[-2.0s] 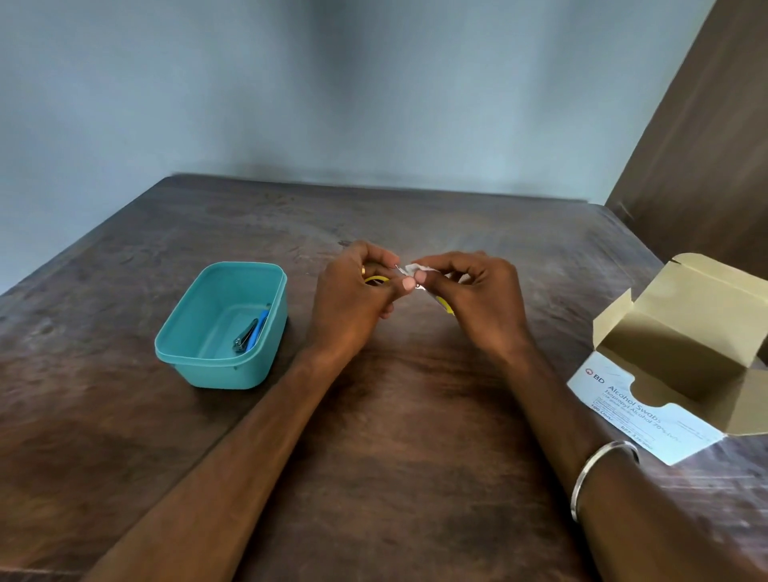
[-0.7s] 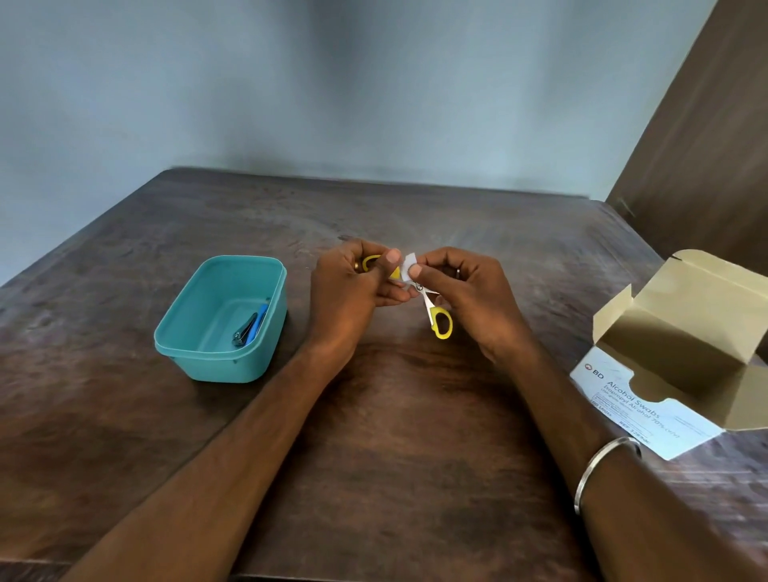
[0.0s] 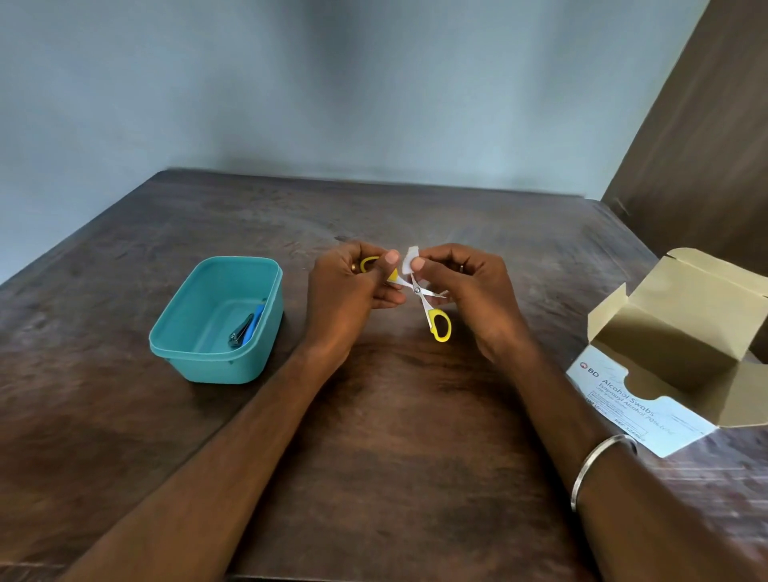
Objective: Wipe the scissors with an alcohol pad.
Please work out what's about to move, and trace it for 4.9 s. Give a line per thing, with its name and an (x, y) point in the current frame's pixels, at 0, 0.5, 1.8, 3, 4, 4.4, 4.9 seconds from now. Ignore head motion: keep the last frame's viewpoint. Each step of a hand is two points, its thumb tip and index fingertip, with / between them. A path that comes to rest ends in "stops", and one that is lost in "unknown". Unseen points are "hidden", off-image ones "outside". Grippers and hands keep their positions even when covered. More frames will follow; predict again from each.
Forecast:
small yellow-handled scissors: (416, 290) (406, 287) (414, 277) (401, 277) (402, 284) stops
white alcohol pad: (410, 260) (409, 289) (424, 281) (434, 284) (402, 286) (405, 295) (400, 295)
left hand: (391, 251)/(392, 257) (382, 248)/(382, 254) (383, 246)/(382, 250) (373, 245)/(378, 264) (385, 248)/(391, 258) stops
right hand: (417, 263)/(413, 261) (412, 285)/(412, 282) (427, 275)/(427, 279) (438, 278)/(430, 280) (406, 279)/(404, 284) (407, 292)/(406, 296) (403, 288)/(401, 293)

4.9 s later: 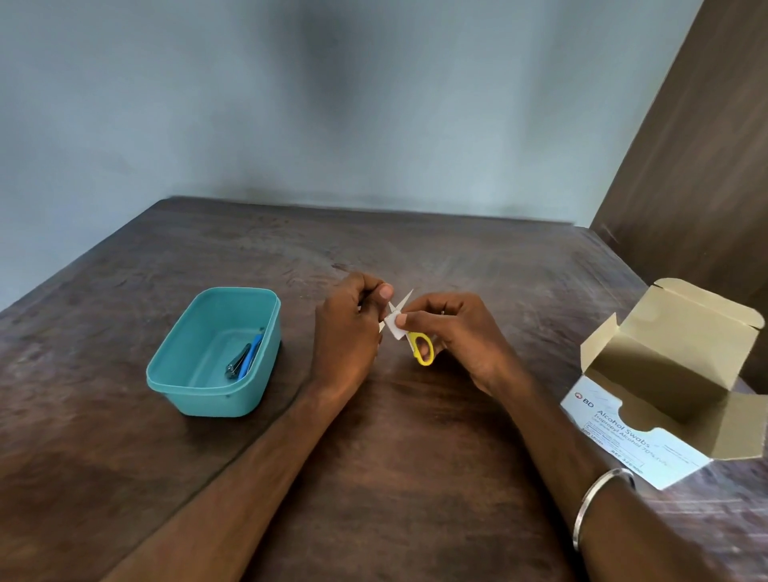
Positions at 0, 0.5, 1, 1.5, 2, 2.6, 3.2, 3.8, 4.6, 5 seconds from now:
small yellow-handled scissors: (400, 318) (366, 294) (365, 296) (364, 293) (368, 298) (397, 300) (403, 302) (413, 296) (422, 304) (406, 273)
white alcohol pad: (396, 325) (415, 296) (394, 306) (391, 312) (386, 313) (445, 293) (438, 277) (430, 277) (412, 282) (400, 280)
left hand: (382, 282)/(392, 294) (337, 265)/(347, 273) (337, 262)/(345, 273) (338, 261)/(343, 271) (336, 264)/(345, 276) (371, 304)/(391, 284) (409, 304)/(415, 311) (412, 300)/(423, 311) (421, 314)/(428, 322) (420, 303)/(424, 300)
right hand: (400, 319)/(397, 323) (422, 294)/(421, 274) (401, 306)/(399, 298) (395, 306)/(391, 299) (383, 313)/(386, 308) (443, 255)/(430, 289) (445, 264)/(427, 278) (435, 281)/(428, 277) (416, 291)/(405, 287) (406, 294)/(404, 274)

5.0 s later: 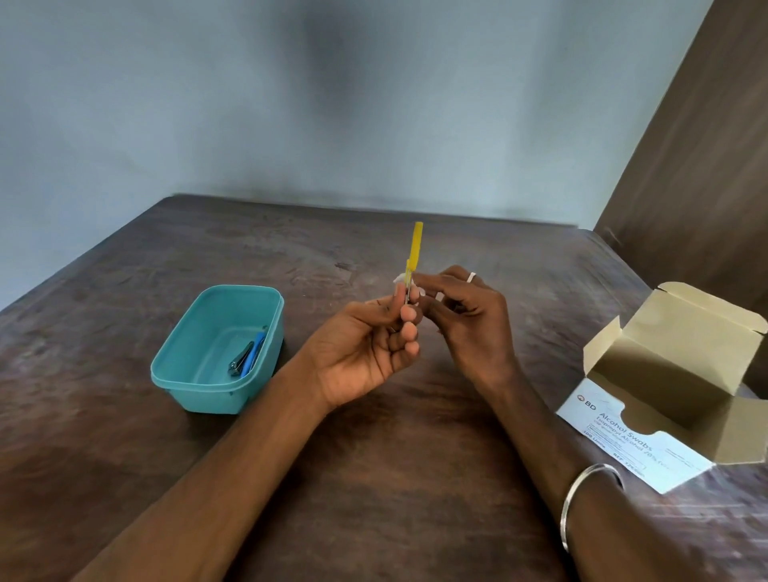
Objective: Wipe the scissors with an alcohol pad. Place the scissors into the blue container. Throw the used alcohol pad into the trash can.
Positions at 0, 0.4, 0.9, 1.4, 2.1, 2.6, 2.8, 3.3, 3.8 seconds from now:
small yellow-handled scissors: (410, 274) (393, 267) (391, 288) (391, 288) (391, 306) (241, 308) (240, 344) hidden hidden
white alcohol pad: (403, 280) (427, 283) (425, 298) (427, 278) (435, 273) (404, 308) (403, 312) (446, 343) outside
left hand: (423, 303)/(428, 300) (397, 276)/(421, 293) (382, 267)/(381, 267) (373, 270)/(375, 283) (382, 283)/(376, 287) (261, 273)/(257, 272) (262, 318)/(254, 321) (274, 307)/(281, 298) outside
right hand: (410, 295)/(408, 274) (421, 286)/(414, 280) (424, 280)/(425, 313) (427, 280)/(420, 287) (438, 272)/(432, 275) (404, 308)/(408, 308) (404, 312)/(409, 311) (445, 338)/(448, 343) outside

